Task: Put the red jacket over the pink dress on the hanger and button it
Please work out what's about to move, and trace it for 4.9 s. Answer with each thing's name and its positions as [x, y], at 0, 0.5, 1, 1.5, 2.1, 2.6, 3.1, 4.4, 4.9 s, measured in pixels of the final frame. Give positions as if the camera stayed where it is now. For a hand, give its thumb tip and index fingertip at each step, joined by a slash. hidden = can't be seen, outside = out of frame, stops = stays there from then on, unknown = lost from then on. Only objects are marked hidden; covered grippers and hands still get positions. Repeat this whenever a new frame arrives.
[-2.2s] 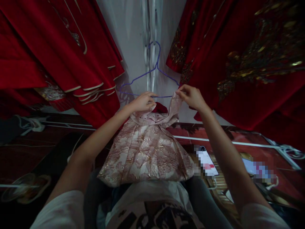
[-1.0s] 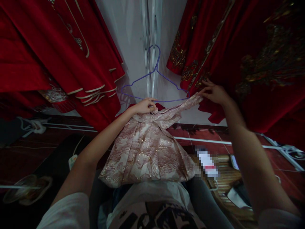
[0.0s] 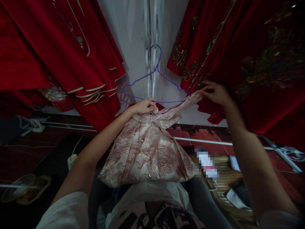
red jacket: [160, 107] [160, 107] [160, 107] [160, 107] [122, 122] [123, 103] [123, 110] [141, 97] [153, 96]
left hand: [157, 109]/[157, 111] [157, 98]/[158, 100] [119, 98]/[121, 101] [129, 86]/[131, 89] [126, 113]/[127, 109] [134, 77]/[132, 79] [133, 90]/[132, 90] [136, 84]/[137, 82] [142, 88]/[141, 84]
right hand: [200, 92]/[199, 92] [182, 83]/[180, 80] [180, 84]/[180, 80] [181, 85]/[180, 83] [180, 85]/[181, 85] [180, 85]/[182, 86] [179, 80]/[185, 86] [161, 91]/[163, 86] [198, 91]/[195, 87]

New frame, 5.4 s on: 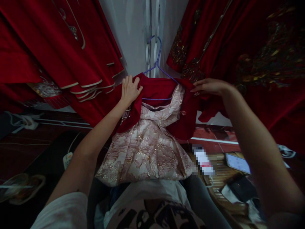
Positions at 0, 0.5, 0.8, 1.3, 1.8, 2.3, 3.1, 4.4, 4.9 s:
red jacket: [154, 92] [155, 92] [154, 93] [153, 101] [152, 99] [153, 99] [153, 98] [151, 102] [152, 103]
left hand: [143, 86]/[141, 81] [141, 89]/[139, 84] [143, 94]/[141, 90] [152, 105]/[153, 100] [148, 105]/[148, 102] [149, 107]/[151, 104] [153, 106]/[154, 106] [144, 114]/[143, 117] [141, 114]/[140, 107]

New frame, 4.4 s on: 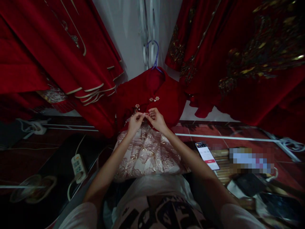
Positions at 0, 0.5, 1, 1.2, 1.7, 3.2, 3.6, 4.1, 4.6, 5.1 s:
left hand: [145, 114]/[144, 116] [143, 114]/[141, 107] [141, 109]/[141, 106] [141, 109]/[141, 107] [135, 120]/[136, 117] [143, 126]/[141, 124] [143, 126]/[142, 124] [143, 127]/[143, 124] [139, 127]/[136, 123] [142, 127]/[143, 124]
right hand: [146, 115]/[149, 112] [146, 112]/[148, 110] [143, 107]/[145, 106] [144, 107]/[145, 106] [152, 116]/[150, 116] [148, 124]/[150, 123] [146, 124]/[148, 123] [146, 124]/[147, 124] [152, 118]/[151, 118] [149, 123]/[150, 121]

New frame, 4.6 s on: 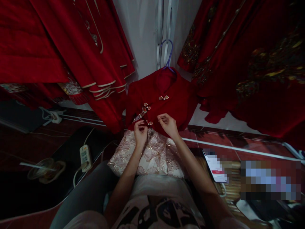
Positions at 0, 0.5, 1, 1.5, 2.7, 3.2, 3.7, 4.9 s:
left hand: [146, 126]/[143, 121] [148, 125]/[150, 123] [151, 127]/[150, 125] [150, 126]/[148, 125] [150, 107]/[151, 107] [149, 103]/[153, 107] [165, 101]/[166, 97] [150, 93]/[149, 82]
right hand: [159, 118]/[158, 118] [156, 123]/[156, 120] [153, 125]/[154, 124] [152, 125]/[153, 124] [161, 129]/[160, 127] [162, 129]/[161, 127] [166, 132]/[165, 129] [162, 90]/[177, 89]

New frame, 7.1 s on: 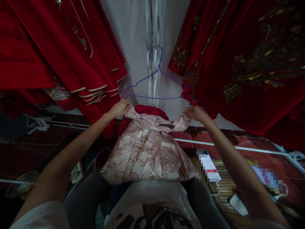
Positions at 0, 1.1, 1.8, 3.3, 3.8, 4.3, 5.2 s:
red jacket: [148, 111] [148, 111] [148, 111] hidden [118, 112] [117, 114] [128, 105]
left hand: [131, 106]/[132, 107] [158, 111]/[159, 113] [120, 95]/[121, 96] unknown
right hand: [186, 111]/[183, 112] [199, 91]/[199, 92] [185, 84]/[186, 87] [184, 85]/[184, 89] [185, 84]/[184, 88] [187, 82]/[188, 86] [166, 95]/[169, 100]

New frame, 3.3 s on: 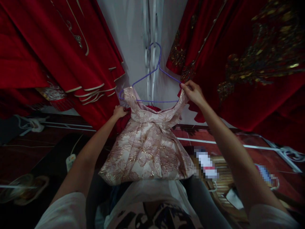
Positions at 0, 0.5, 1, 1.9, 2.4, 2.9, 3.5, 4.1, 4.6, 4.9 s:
red jacket: hidden [116, 112] [115, 114] [126, 105] [132, 98] [142, 96] [153, 94] [154, 93] [152, 102] [151, 104]
right hand: [182, 84]/[182, 89] [183, 83]/[182, 87] [185, 82]/[186, 85] [164, 94]/[167, 99] [157, 102]/[154, 105] [162, 97]/[161, 94] [200, 90]/[196, 86] [186, 81]/[188, 88] [154, 88]/[149, 93] [154, 99]/[151, 95]

